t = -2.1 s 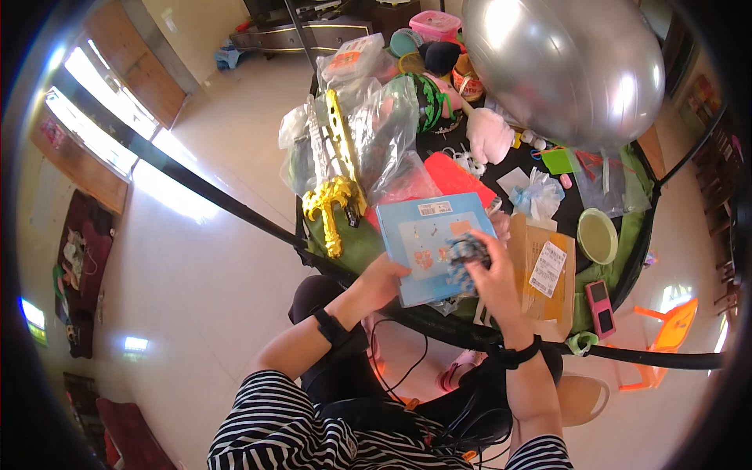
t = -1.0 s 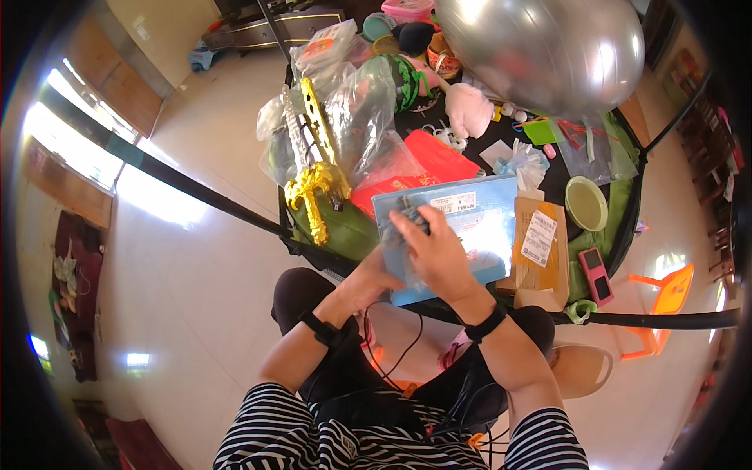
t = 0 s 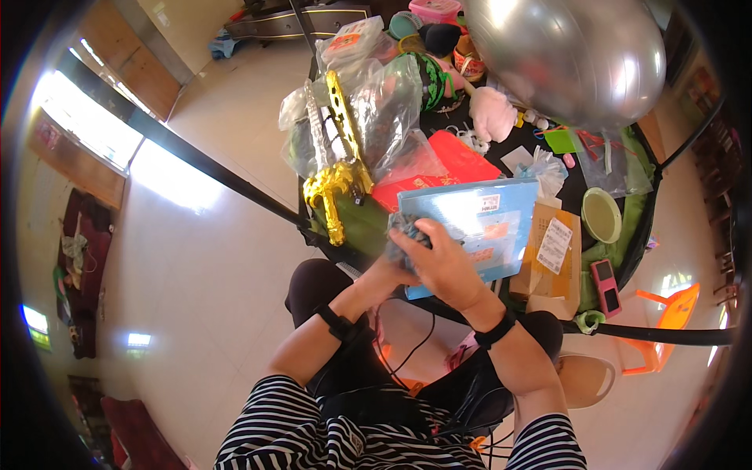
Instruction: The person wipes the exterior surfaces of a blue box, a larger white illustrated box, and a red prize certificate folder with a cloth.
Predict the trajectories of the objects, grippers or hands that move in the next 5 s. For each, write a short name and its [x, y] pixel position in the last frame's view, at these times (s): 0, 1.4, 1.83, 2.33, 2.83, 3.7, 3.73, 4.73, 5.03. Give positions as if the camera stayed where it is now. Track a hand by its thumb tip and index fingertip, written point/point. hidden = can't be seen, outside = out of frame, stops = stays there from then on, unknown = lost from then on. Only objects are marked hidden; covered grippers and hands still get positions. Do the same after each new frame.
blue illustrated craft box: [468, 235] [434, 193] [428, 184] [424, 177] [441, 230] [441, 229] [449, 241] [421, 186] [420, 188]
blue-gray striped cloth: [405, 235] [411, 235] [479, 197] [425, 237] [451, 203] [484, 271] [478, 275] [423, 238] [427, 240]
left hand: [420, 280]/[426, 241] [370, 213]/[393, 205] [373, 206]/[394, 195] [367, 203]/[391, 193] [383, 231]/[399, 219] [377, 228]/[414, 229] [376, 225]/[415, 229] [391, 230]/[397, 195] [384, 233]/[391, 200]
right hand: [420, 257]/[394, 232] [426, 252]/[410, 233] [488, 214]/[489, 190] [440, 254]/[423, 232] [455, 218]/[455, 190] [495, 274]/[510, 244] [487, 278]/[496, 251] [432, 258]/[429, 229] [441, 248]/[440, 217]

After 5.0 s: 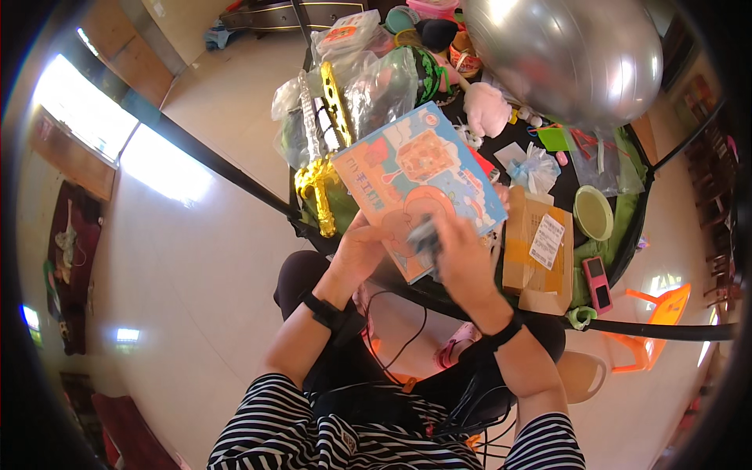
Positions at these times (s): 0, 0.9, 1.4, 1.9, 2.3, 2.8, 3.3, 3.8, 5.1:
blue illustrated craft box: [419, 188] [446, 240] [452, 247] [452, 250] [451, 246] [454, 247] [434, 247] [427, 243] [400, 195]
blue-gray striped cloth: [427, 240] [479, 206] [409, 222] [514, 201] [441, 208] [448, 196] [435, 220] [535, 187] [459, 237]
left hand: [384, 233]/[391, 200] [407, 274]/[423, 229] [403, 284]/[420, 244] [409, 286]/[428, 251] [415, 285]/[422, 251] [417, 280]/[425, 247] [405, 263]/[412, 241] [365, 232]/[376, 237] [359, 224]/[379, 215]
right hand: [441, 248]/[440, 217] [486, 206]/[498, 186] [418, 241]/[415, 208] [515, 190]/[534, 184] [441, 218]/[447, 184] [445, 209]/[455, 189] [441, 209]/[444, 186] [551, 162]/[555, 152] [464, 241]/[469, 217]

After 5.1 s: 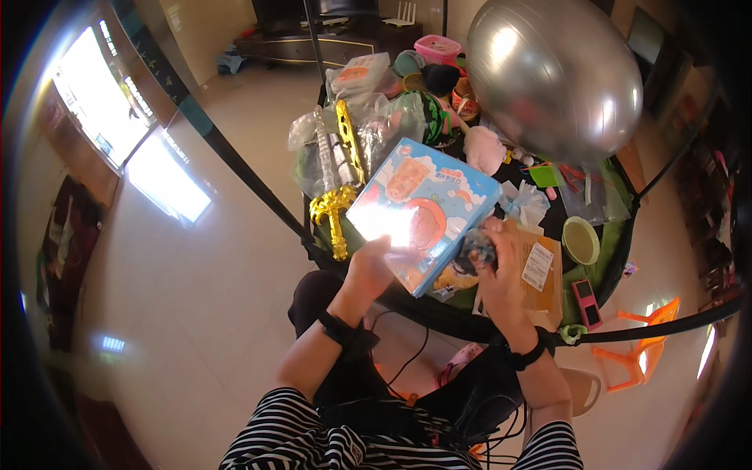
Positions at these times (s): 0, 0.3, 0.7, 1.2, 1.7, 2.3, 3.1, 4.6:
blue illustrated craft box: [423, 214] [408, 201] [428, 193] [456, 232] [431, 239] [431, 234] [418, 217] [459, 277]
blue-gray striped cloth: [475, 251] [456, 269] [484, 277] [546, 260] [527, 237] [494, 239] [413, 315] [427, 256]
left hand: [385, 237]/[403, 231] [386, 236]/[394, 223] [389, 243]/[410, 224] [337, 233]/[398, 222] [372, 238]/[390, 236] [378, 231]/[398, 227] [373, 230]/[394, 223] [415, 284]/[431, 262]
right hand: [479, 255]/[484, 234] [449, 263]/[458, 247] [477, 257]/[474, 245] [528, 263]/[521, 248] [547, 226]/[529, 212] [493, 256]/[506, 219] [431, 307]/[424, 277] [434, 276]/[432, 245]

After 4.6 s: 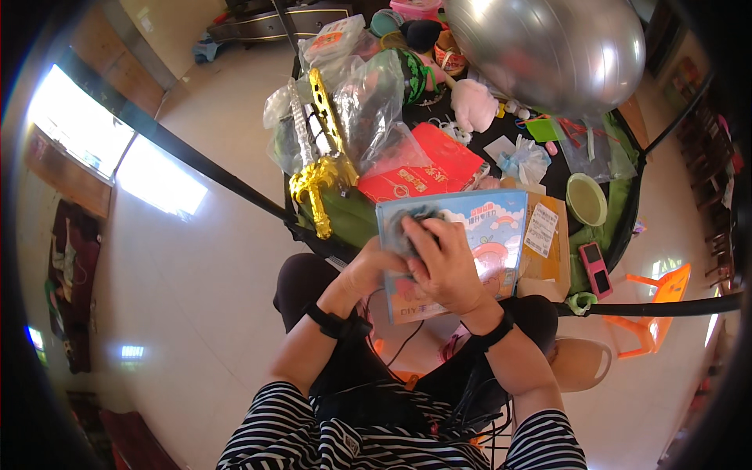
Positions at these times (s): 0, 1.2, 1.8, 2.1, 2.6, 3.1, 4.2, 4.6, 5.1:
blue illustrated craft box: [452, 251] [456, 264] [435, 238] [413, 215] [414, 212] [424, 211] [427, 201] [431, 217] [435, 235]
blue-gray striped cloth: [411, 231] [418, 223] [400, 280] [404, 282] [470, 217] [513, 215] [413, 239] [430, 198] [463, 182]
left hand: [402, 263]/[420, 235] [412, 242]/[434, 240] [358, 203]/[395, 202] [331, 201]/[367, 198] [329, 201]/[368, 197] [338, 199]/[363, 197] [379, 198]/[398, 190] [384, 205]/[401, 198] [397, 222]/[411, 208]
right hand: [422, 252]/[414, 219] [428, 244]/[423, 213] [410, 298]/[391, 287] [420, 299]/[399, 295] [480, 217]/[481, 193] [501, 206]/[515, 191] [414, 258]/[424, 211] [447, 217]/[438, 187] [465, 200]/[469, 173]

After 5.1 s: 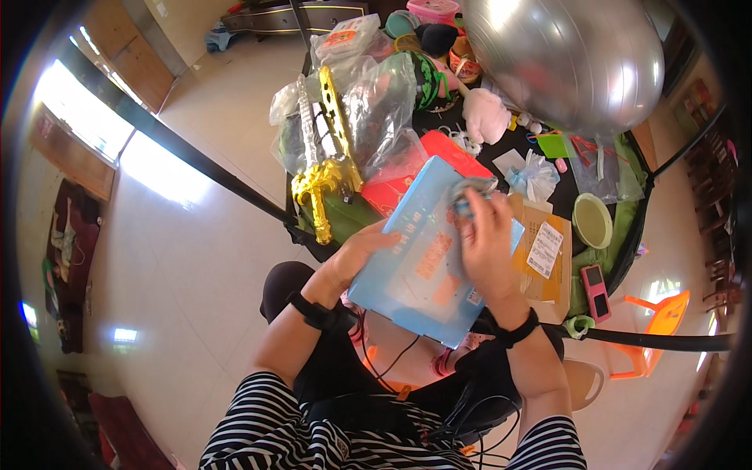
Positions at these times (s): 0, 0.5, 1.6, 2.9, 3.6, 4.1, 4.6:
blue illustrated craft box: [437, 251] [443, 265] [427, 222] [405, 178] [424, 206] [447, 231] [447, 245]
blue-gray striped cloth: [470, 199] [478, 203] [431, 268] [395, 259] [496, 216] [551, 205] [506, 207]
left hand: [399, 235]/[414, 221] [415, 255]/[431, 235] [373, 198]/[394, 201] [344, 183]/[368, 178] [361, 196]/[375, 190] [388, 232]/[400, 211] [409, 250]/[420, 228]
right hand: [471, 217]/[477, 191] [476, 204]/[480, 176] [402, 308]/[372, 302] [420, 275]/[399, 256] [506, 202]/[501, 190] [552, 197]/[549, 176] [517, 207]/[515, 195]

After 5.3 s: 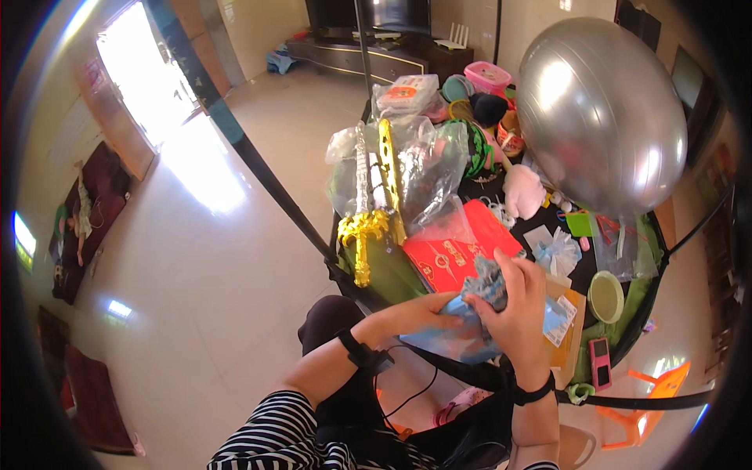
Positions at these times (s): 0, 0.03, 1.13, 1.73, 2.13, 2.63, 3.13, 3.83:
blue illustrated craft box: [470, 327] [471, 327] [494, 303] [483, 289] [379, 197] [381, 205] stops
blue-gray striped cloth: [485, 286] [489, 287] [492, 291] [518, 268] [557, 273] [555, 279] stops
left hand: [463, 323]/[474, 308] [462, 325]/[474, 308] [458, 316]/[462, 295] [445, 294]/[449, 272] [347, 212]/[355, 202] [359, 219]/[369, 228] [369, 227]/[376, 237] [435, 273]/[434, 276]
right hand: [471, 293]/[499, 247] [473, 296]/[500, 254] [487, 284]/[501, 270] [516, 282]/[519, 258] [563, 268]/[576, 254] [560, 274]/[571, 258] stops

